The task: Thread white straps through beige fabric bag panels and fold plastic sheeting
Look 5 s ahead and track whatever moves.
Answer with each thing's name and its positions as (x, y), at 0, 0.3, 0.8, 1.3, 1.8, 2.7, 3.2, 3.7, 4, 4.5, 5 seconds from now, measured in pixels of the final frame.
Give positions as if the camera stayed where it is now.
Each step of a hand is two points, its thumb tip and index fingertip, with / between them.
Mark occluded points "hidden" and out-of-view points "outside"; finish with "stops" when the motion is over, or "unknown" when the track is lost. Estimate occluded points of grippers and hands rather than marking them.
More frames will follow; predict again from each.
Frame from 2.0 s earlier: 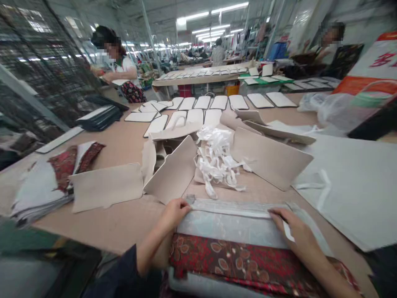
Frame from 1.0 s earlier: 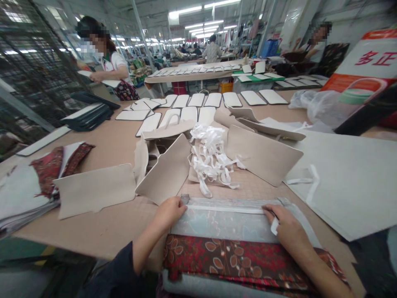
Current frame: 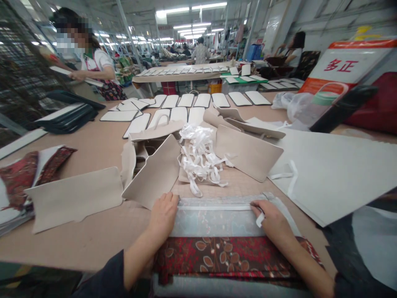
red floral lining with translucent backing: (222, 235) (225, 232) (223, 230) (232, 229) (234, 228) (233, 231) (234, 228) stops
left hand: (174, 206)/(176, 206) (179, 213)/(180, 212) (177, 214)/(178, 216) (233, 219)/(234, 220) (239, 215)/(245, 207) (193, 208)/(196, 211) (270, 205)/(269, 203) (272, 205)/(269, 201) (274, 204)/(270, 205) (276, 210)/(274, 211) (274, 204)/(272, 206)
right hand: (252, 207)/(250, 207) (254, 207)/(250, 206) (254, 207)/(250, 207) (275, 206)/(272, 205) (283, 204)/(278, 201) (284, 211)/(274, 204) (287, 209)/(278, 198) (286, 208)/(275, 194) (294, 209)/(285, 193) (289, 203)/(277, 189) (283, 203)/(274, 188)

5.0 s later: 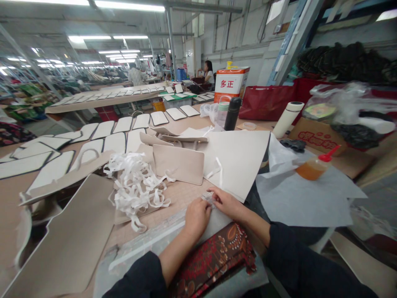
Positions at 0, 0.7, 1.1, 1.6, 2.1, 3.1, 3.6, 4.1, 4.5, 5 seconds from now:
red floral lining with translucent backing: (181, 250) (180, 249) (182, 251) (181, 251) (181, 251) (181, 254) (180, 254) (176, 264) stops
white tape strip: (161, 234) (160, 234) (161, 236) (160, 236) (159, 235) (151, 246) (144, 256) stops
left hand: (209, 208)/(210, 209) (209, 207)/(211, 207) (209, 211)/(210, 209) (209, 212)/(211, 207) (210, 214)/(212, 207) (204, 211)/(204, 210) (198, 223)/(200, 220) (162, 240)/(164, 239) (166, 230)/(167, 233) (169, 236)/(170, 233)
right hand: (216, 202)/(207, 192) (218, 204)/(209, 195) (217, 202)/(210, 195) (214, 199)/(208, 191) (215, 199)/(207, 190) (215, 203)/(207, 198) (217, 217)/(205, 212) (214, 216)/(205, 218) (183, 250)/(173, 248) (194, 222)/(186, 215)

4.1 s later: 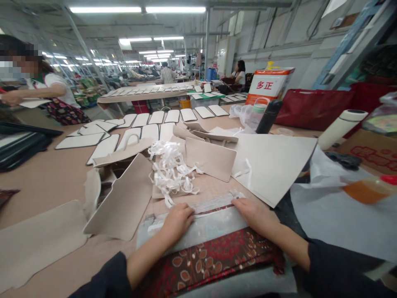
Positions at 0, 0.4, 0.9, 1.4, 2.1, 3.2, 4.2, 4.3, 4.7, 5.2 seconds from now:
red floral lining with translucent backing: (203, 240) (204, 240) (204, 239) (203, 240) (202, 240) (199, 243) (200, 246) (200, 246) (198, 248) (198, 250)
left hand: (192, 217)/(193, 217) (196, 211)/(196, 213) (198, 216)/(199, 214) (203, 216)/(202, 213) (204, 218)/(203, 218) (167, 225)/(171, 225) (159, 236)/(162, 236) (157, 241)/(160, 236) (145, 243)/(151, 238) (144, 244)/(148, 237)
right hand: (243, 209)/(232, 209) (211, 230)/(202, 226) (221, 211)/(214, 202) (218, 210)/(210, 201) (212, 217)/(203, 208) (191, 217)/(180, 207) (172, 238)/(159, 231) (171, 241)/(159, 235) (160, 239)/(149, 233) (162, 229)/(155, 226)

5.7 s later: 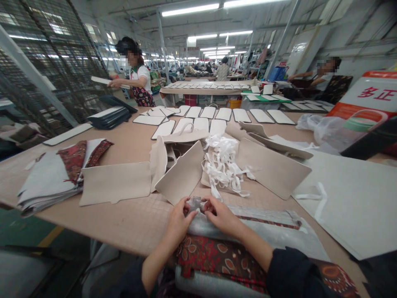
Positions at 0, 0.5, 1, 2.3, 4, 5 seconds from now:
left hand: (194, 211)/(191, 201) (194, 211)/(195, 206) (195, 210)/(194, 210) (198, 215)/(202, 210) (122, 197)/(115, 192) (97, 175)/(106, 174)
right hand: (208, 214)/(202, 202) (209, 212)/(199, 200) (200, 204)/(196, 206) (208, 221)/(201, 219) unknown

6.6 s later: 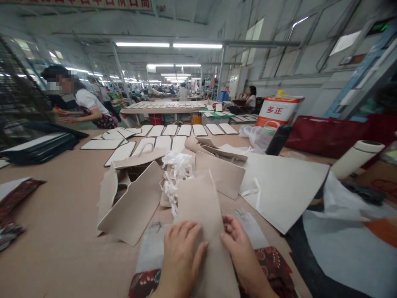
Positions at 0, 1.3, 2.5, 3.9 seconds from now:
beige bag panel with handle: (203, 232) (192, 244) (224, 220) (198, 245)
left hand: (203, 243)/(203, 229) (196, 214)/(194, 223) (187, 197)/(194, 185) (186, 208)/(183, 218)
right hand: (218, 233)/(218, 220) (211, 217)/(211, 221) (241, 193)/(236, 196) (224, 197)/(216, 194)

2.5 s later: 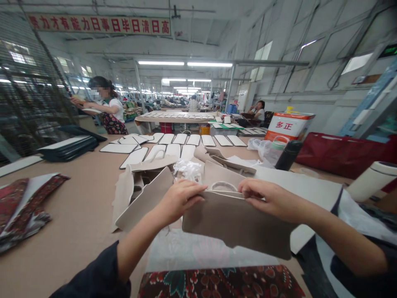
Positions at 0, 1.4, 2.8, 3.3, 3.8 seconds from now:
beige bag panel with handle: (236, 222) (211, 244) (275, 295) hidden hidden
beige bag panel with handle: (146, 199) (146, 199) (146, 199) (146, 199) (146, 209)
left hand: (202, 198)/(208, 189) (201, 208)/(198, 217) unknown
right hand: (251, 200)/(247, 202) (235, 203)/(227, 200) (261, 275)/(264, 274) unknown

